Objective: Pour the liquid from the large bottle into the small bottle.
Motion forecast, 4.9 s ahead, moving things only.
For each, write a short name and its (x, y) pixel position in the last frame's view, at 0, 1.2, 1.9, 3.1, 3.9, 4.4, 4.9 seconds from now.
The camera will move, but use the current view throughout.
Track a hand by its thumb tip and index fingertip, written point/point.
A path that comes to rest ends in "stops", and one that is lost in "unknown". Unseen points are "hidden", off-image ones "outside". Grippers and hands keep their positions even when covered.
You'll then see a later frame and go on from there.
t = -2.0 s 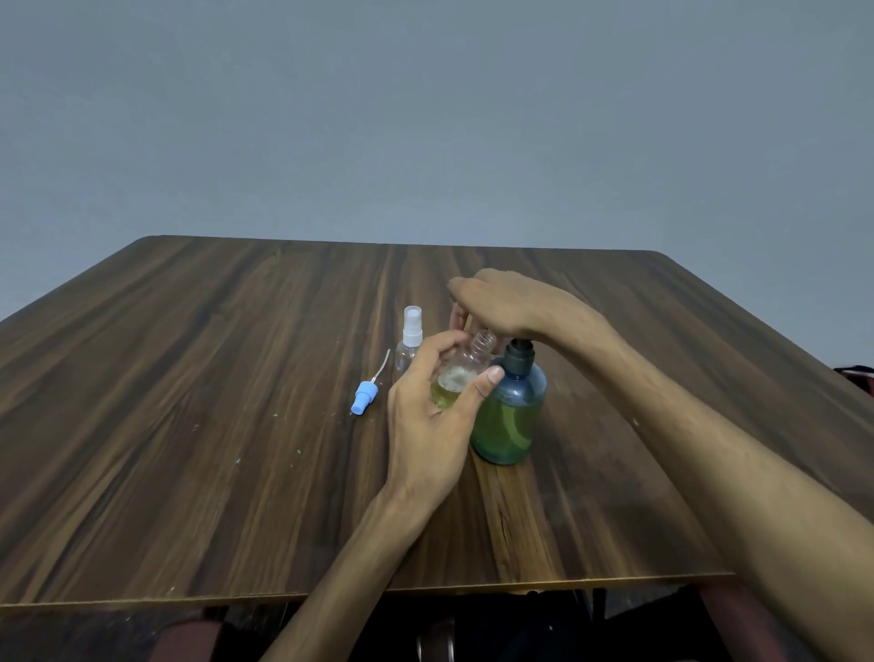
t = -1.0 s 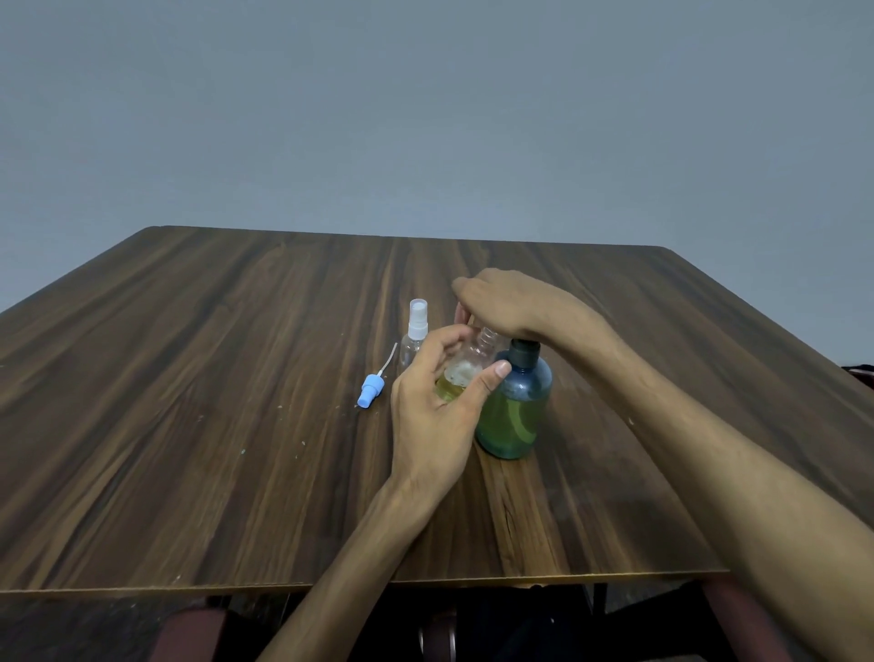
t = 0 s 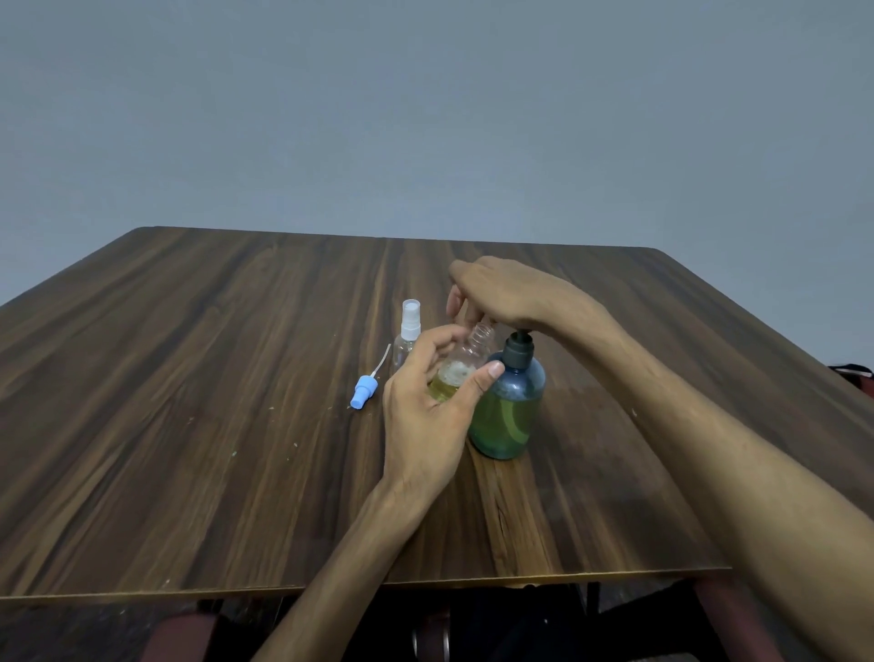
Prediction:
right hand: (454, 274)/(449, 321) (455, 277)/(454, 321) (452, 274)/(457, 316) (450, 278)/(461, 317) (451, 270)/(463, 315) (469, 299)/(452, 324) (473, 305)/(452, 334)

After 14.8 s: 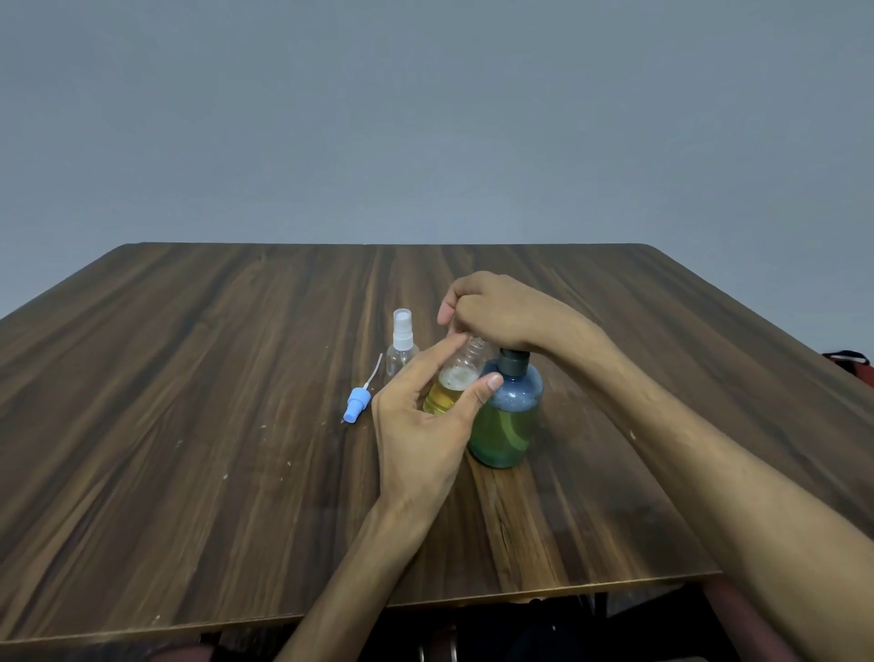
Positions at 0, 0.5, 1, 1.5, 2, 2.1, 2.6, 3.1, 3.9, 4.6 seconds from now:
right hand: (460, 312)/(441, 326) (466, 306)/(445, 333) (469, 307)/(446, 336) (466, 311)/(446, 340) (468, 314)/(448, 345) (470, 308)/(449, 336) stops

